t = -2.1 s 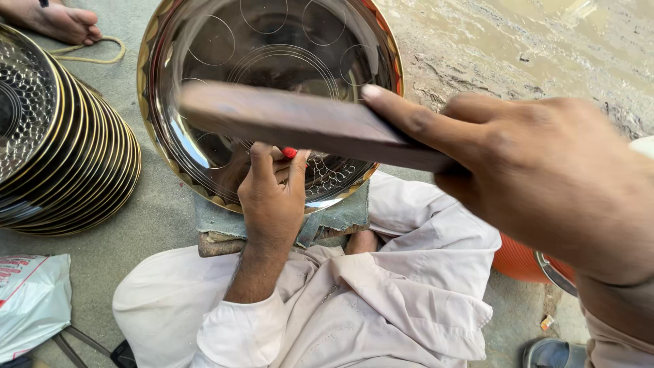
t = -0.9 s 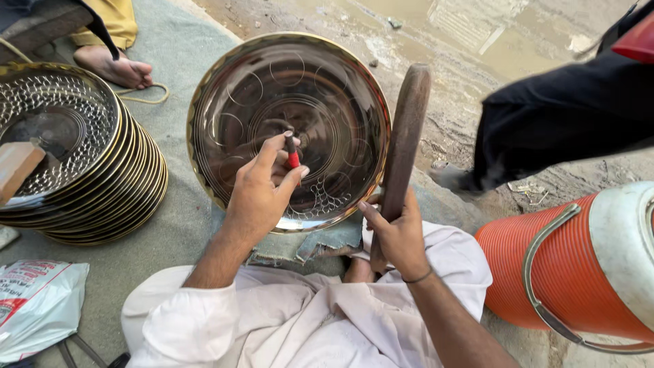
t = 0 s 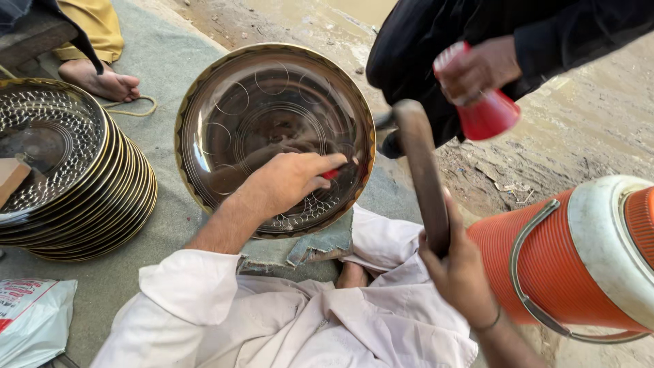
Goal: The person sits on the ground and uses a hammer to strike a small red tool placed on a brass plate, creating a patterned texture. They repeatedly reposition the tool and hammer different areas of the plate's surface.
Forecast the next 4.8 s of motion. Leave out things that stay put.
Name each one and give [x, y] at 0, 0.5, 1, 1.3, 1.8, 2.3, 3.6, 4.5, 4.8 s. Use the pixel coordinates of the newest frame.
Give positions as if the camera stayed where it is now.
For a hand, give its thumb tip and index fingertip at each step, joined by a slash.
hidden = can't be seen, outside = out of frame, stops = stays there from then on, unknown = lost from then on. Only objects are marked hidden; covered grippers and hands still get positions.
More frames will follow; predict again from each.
dark wooden hammer stick: [429, 194] [434, 227] [414, 200] [377, 167] [432, 181] [405, 211] [452, 154] [353, 150] [387, 189]
small red-handled punch: [330, 173] [324, 165] [321, 171] [298, 165] [280, 192] [293, 204] [309, 184] [275, 184] [308, 183]
left hand: [328, 187]/[341, 158] [325, 180]/[335, 148] [322, 179]/[325, 151] [308, 174]/[292, 148] [295, 196]/[272, 179] [304, 210]/[286, 190] [312, 196]/[320, 161] [291, 193]/[268, 173] [308, 194]/[315, 163]
right hand: [419, 239]/[450, 189] [425, 274]/[454, 227] [440, 225]/[421, 173] [414, 178]/[380, 111] [421, 203]/[424, 185] [539, 1]/[511, 6] [430, 176]/[445, 155] [381, 176]/[328, 118] [399, 229]/[397, 169]

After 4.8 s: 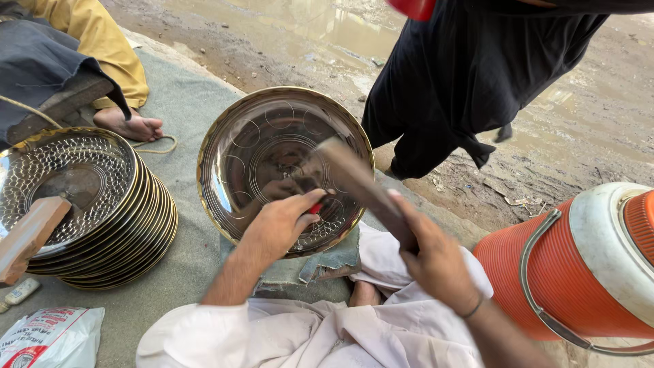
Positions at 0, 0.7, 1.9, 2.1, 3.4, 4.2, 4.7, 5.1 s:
dark wooden hammer stick: [386, 210] [384, 191] [351, 171] [342, 172] [393, 270] [389, 230] [339, 167] [346, 171]
small red-handled punch: [316, 206] [309, 209] [281, 215] [281, 210] [328, 216] [322, 208] [282, 208] [283, 211]
left hand: [316, 217]/[322, 189] [312, 221]/[311, 194] [295, 216]/[270, 199] [299, 216]/[282, 196] [325, 226]/[341, 204] [317, 220]/[326, 198] [296, 210]/[280, 197] [297, 212]/[278, 197]
right hand: [403, 248]/[397, 191] [395, 229]/[395, 171] [345, 179]/[289, 165] [360, 171]/[305, 147] [376, 298]/[401, 252] [386, 264]/[400, 210] [366, 182]/[320, 136] [363, 171]/[312, 141]

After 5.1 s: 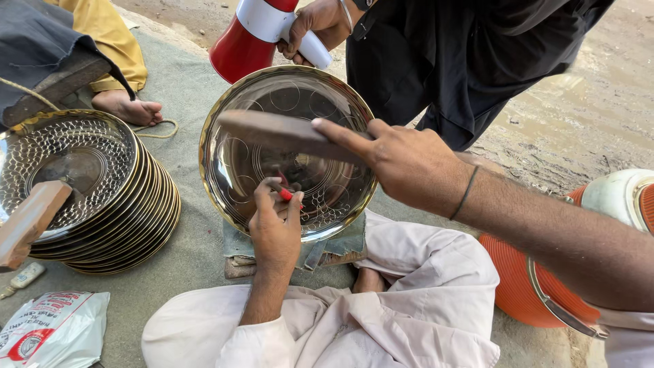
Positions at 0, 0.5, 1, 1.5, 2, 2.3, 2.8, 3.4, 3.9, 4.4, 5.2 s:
dark wooden hammer stick: [353, 149] [346, 147] [397, 191] [317, 150] [390, 161] [403, 183] [422, 252] [402, 238] [387, 303] [378, 313] [397, 282]
small red-handled punch: [285, 194] [296, 187] [321, 194] [289, 192] [311, 183] [327, 185] [343, 218] [338, 205] [320, 186] [313, 187] [327, 202]
left hand: [299, 196]/[279, 180] [308, 193]/[293, 169] [326, 201]/[329, 176] [304, 195]/[282, 181] [321, 194]/[311, 169] [332, 198]/[332, 166] [332, 228]/[357, 216] [331, 212]/[355, 196] [322, 200]/[325, 165] [313, 201]/[320, 168] [319, 209]/[340, 186]
right hand: [368, 151]/[314, 119] [392, 167]/[336, 122] [394, 234]/[416, 174] [345, 178]/[304, 113] [405, 163]/[352, 142] [416, 219]/[410, 156] [395, 272]/[438, 240] [400, 271]/[415, 223] [386, 321]/[384, 291] [433, 291]/[604, 243] [390, 300]/[403, 260]

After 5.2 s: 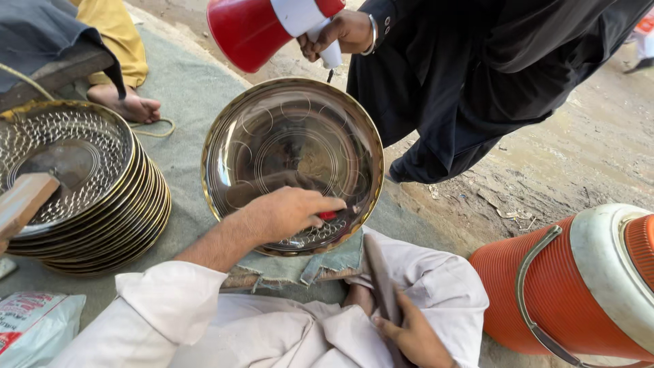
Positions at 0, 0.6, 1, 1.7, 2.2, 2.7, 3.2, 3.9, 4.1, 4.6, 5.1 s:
dark wooden hammer stick: [386, 302] [382, 260] [398, 209] [403, 165] [423, 189] [377, 273] [421, 255] [420, 220] [413, 267] [400, 272] [434, 231]
small red-handled punch: [329, 215] [329, 216] [316, 196] [285, 199] [320, 202] [331, 229] [317, 183] [332, 195] [340, 208] [328, 188] [330, 192]
left hand: [321, 221]/[343, 201] [316, 219]/[343, 211] [316, 208]/[324, 177] [299, 204]/[281, 189] [321, 217]/[323, 185] [310, 230]/[333, 225] [323, 196]/[317, 163] [328, 209]/[341, 181] [329, 217]/[355, 201] [329, 202]/[342, 169] [328, 203]/[339, 174]
right hand: [378, 319]/[394, 280] [376, 285]/[407, 244] [400, 239]/[412, 185] [368, 169]/[305, 135] [411, 224]/[427, 156] [372, 306]/[396, 261] [408, 287]/[418, 255] [423, 263]/[432, 202] [391, 302]/[418, 256] [386, 307]/[413, 263] [417, 258]/[437, 203]

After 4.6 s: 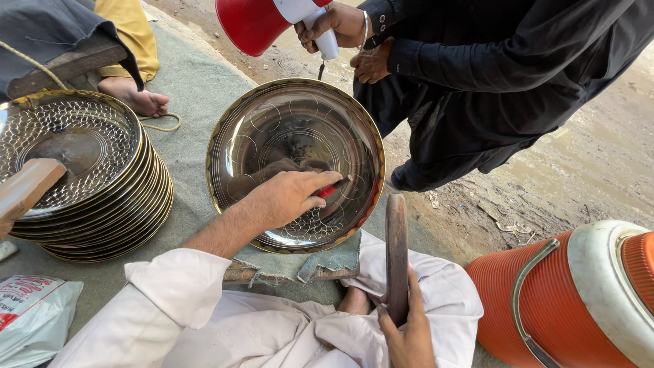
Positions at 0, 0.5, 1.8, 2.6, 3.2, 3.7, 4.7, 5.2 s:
dark wooden hammer stick: [398, 276] [432, 235] [389, 291] [410, 221] [402, 173] [400, 181] [431, 247] [409, 189]
small red-handled punch: [327, 190] [329, 194] [330, 216] [320, 188] [284, 192] [297, 188] [312, 193] [301, 192]
left hand: [327, 204]/[342, 172] [327, 205]/[339, 177] [314, 219]/[341, 213] [320, 199]/[329, 169] [297, 197]/[280, 186] [308, 196]/[296, 169] [312, 206]/[316, 176] [307, 203]/[301, 175]
right hand: [382, 311]/[411, 267] [415, 262]/[435, 208] [384, 324]/[411, 278] [419, 253]/[420, 198] [393, 169]/[334, 145] [425, 218]/[386, 163] [413, 279]/[438, 229] [423, 227]/[404, 165]

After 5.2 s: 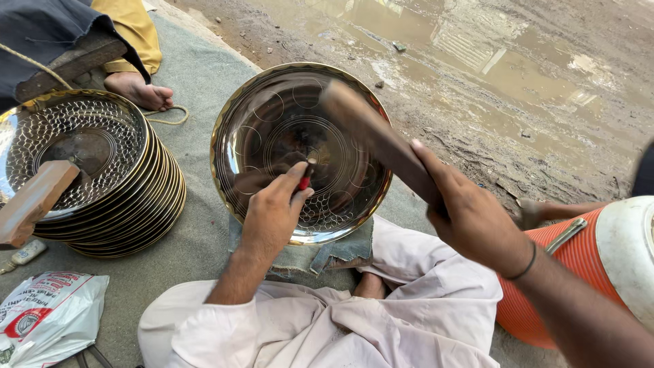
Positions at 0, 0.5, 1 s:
dark wooden hammer stick: [414, 172] [425, 172] [385, 160]
small red-handled punch: [305, 181] [287, 189] [285, 190]
left hand: [312, 192]/[303, 164] [300, 191]/[284, 183] [298, 198]/[284, 179]
right hand: [431, 210]/[407, 147] [400, 172]/[339, 133] [399, 171]/[349, 130]

